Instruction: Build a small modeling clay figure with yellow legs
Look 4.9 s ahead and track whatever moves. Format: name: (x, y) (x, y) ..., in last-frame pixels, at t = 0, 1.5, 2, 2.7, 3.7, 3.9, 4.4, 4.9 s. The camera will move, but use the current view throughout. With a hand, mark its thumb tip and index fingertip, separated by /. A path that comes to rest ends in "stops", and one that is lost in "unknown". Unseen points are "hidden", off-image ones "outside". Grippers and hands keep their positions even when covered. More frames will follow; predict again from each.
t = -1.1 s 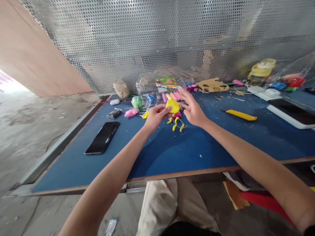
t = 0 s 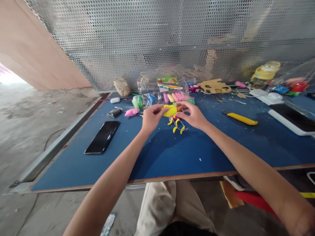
flattened yellow clay piece: (170, 111) (177, 112) (178, 113) (176, 114) (181, 119) (182, 118) (183, 111) (181, 110)
wire frame with yellow clay legs: (177, 125) (177, 125) (177, 125) (177, 125) (177, 125) (180, 129) (175, 117) (177, 117)
left hand: (167, 109)/(167, 107) (173, 109)/(174, 108) (178, 118)/(176, 109) (176, 113)/(175, 112) (177, 117)/(176, 125) (179, 122)/(179, 125) (173, 116)/(173, 114) (175, 115)/(175, 113)
right hand: (176, 114)/(175, 104) (179, 113)/(177, 110) (181, 114)/(182, 113) (179, 114)/(178, 111) (184, 115)/(181, 112) (184, 113)/(182, 112) (186, 112)/(182, 106) (183, 108)/(181, 107)

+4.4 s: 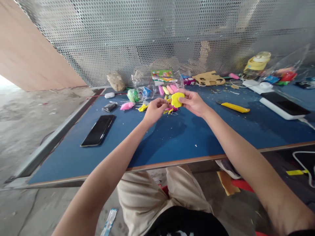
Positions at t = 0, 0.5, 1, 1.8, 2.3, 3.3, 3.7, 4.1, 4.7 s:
flattened yellow clay piece: (177, 100) (175, 99) (173, 99) (174, 99) (175, 101) (171, 96) (170, 103) (166, 98) (169, 99)
wire frame with yellow clay legs: (170, 107) (172, 106) (174, 102) (176, 103) (177, 107) (171, 100) (173, 107) (173, 100) (174, 98)
left hand: (168, 106)/(168, 104) (170, 105)/(170, 103) (169, 105)/(170, 101) (169, 106)/(171, 101) (172, 101)/(172, 102) (167, 98)/(166, 99) (170, 102)/(170, 96) (166, 99)/(166, 97) (170, 99)/(168, 97)
right hand: (179, 100)/(177, 95) (177, 96)/(175, 97) (175, 97)/(173, 97) (173, 97)/(178, 97) (172, 100)/(176, 99) (174, 98)/(175, 101) (173, 104)/(175, 104) (179, 93)/(179, 94) (174, 98)/(176, 99)

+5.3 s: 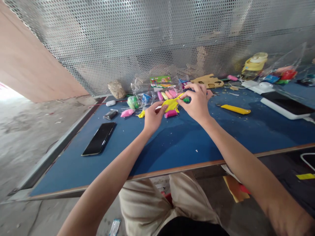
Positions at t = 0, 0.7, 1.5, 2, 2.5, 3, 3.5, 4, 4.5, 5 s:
flattened yellow clay piece: (170, 105) (171, 111) (168, 105) (169, 105) (171, 107) (173, 110) (173, 111) (171, 113) (171, 113) (165, 105)
wire frame with yellow clay legs: (173, 104) (176, 111) (168, 104) (170, 103) (170, 103) (172, 106) (172, 106) (170, 106) (169, 106) (164, 107)
left hand: (168, 106)/(168, 103) (171, 110)/(172, 110) (166, 103)/(167, 102) (172, 109)/(171, 103) (172, 109)/(170, 103) (177, 117)/(174, 107) (176, 114)/(173, 107) (171, 108)/(171, 108) (170, 106)/(170, 108) (162, 102)/(162, 103)
right hand: (180, 98)/(181, 101) (177, 106)/(177, 104) (170, 110)/(170, 104) (174, 104)/(174, 106) (177, 98)/(178, 96) (177, 101)/(177, 98) (176, 102)/(176, 101) (172, 106)/(174, 104) (172, 105)/(178, 98) (167, 110)/(173, 111)

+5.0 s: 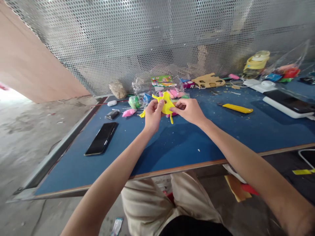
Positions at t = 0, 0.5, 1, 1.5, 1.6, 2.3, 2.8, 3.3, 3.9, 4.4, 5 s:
flattened yellow clay piece: (167, 105) (167, 102) (171, 104) (168, 104) (168, 104) (167, 106) (167, 111) (169, 106) (171, 109) (170, 110) (169, 104)
wire frame with yellow clay legs: (166, 107) (167, 107) (171, 108) (168, 110) (169, 110) (163, 113) (162, 116) (169, 110) (170, 112) (170, 113) (166, 109)
left hand: (164, 101)/(164, 102) (171, 107)/(164, 102) (176, 110)/(170, 104) (174, 108)/(168, 103) (174, 108)/(167, 103) (168, 104)/(168, 108) (167, 107)/(168, 109) (160, 99)/(164, 103) (169, 107)/(169, 107) (169, 108)/(170, 106) (168, 106)/(168, 103)
right hand: (169, 109)/(175, 110) (172, 104)/(174, 106) (174, 102)/(175, 104) (172, 105)/(174, 106) (171, 107)/(174, 105) (170, 108)/(170, 105) (173, 111)/(167, 109) (174, 105)/(173, 104) (175, 107)/(169, 103) (173, 108)/(169, 110) (172, 110)/(170, 111)

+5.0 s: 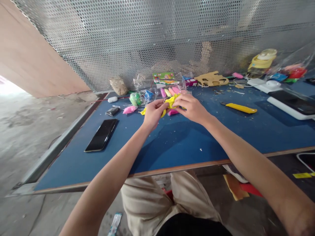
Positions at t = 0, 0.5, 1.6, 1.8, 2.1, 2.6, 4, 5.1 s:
flattened yellow clay piece: (171, 102) (171, 102) (172, 107) (173, 108) (172, 109) (172, 109) (174, 102) (174, 106)
wire frame with yellow clay legs: (168, 106) (169, 107) (174, 110) (175, 111) (174, 112) (171, 112) (175, 106) (172, 110)
left hand: (170, 104)/(170, 101) (170, 103)/(170, 101) (176, 109)/(175, 104) (177, 110)/(175, 107) (175, 109)/(173, 106) (173, 102)/(173, 104) (170, 103)/(168, 104) (171, 103)/(172, 102)
right hand: (174, 108)/(172, 109) (173, 113)/(171, 113) (179, 103)/(175, 103) (179, 104)/(175, 104) (176, 106)/(172, 104) (176, 103)/(171, 96) (179, 99)/(177, 100) (171, 107)/(172, 103)

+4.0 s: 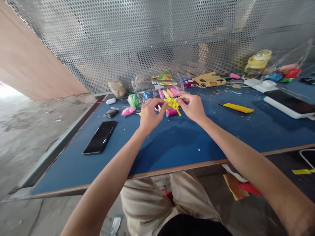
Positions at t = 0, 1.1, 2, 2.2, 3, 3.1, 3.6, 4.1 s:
flattened yellow clay piece: (172, 104) (172, 107) (171, 107) (171, 107) (173, 106) (173, 106) (170, 108) (169, 112)
wire frame with yellow clay legs: (173, 107) (170, 111) (171, 112) (171, 112) (176, 113) (176, 113) (173, 115) (172, 118)
left hand: (168, 104)/(166, 105) (169, 105)/(170, 103) (170, 106)/(171, 104) (170, 106)/(171, 104) (171, 111)/(172, 108) (171, 111)/(172, 109) (167, 106)/(169, 104) (170, 108)/(170, 106)
right hand: (177, 100)/(175, 101) (169, 108)/(170, 104) (169, 108)/(170, 107) (171, 108)/(172, 106) (172, 107)/(172, 106) (172, 106)/(173, 104) (176, 105)/(179, 87) (171, 108)/(169, 108)

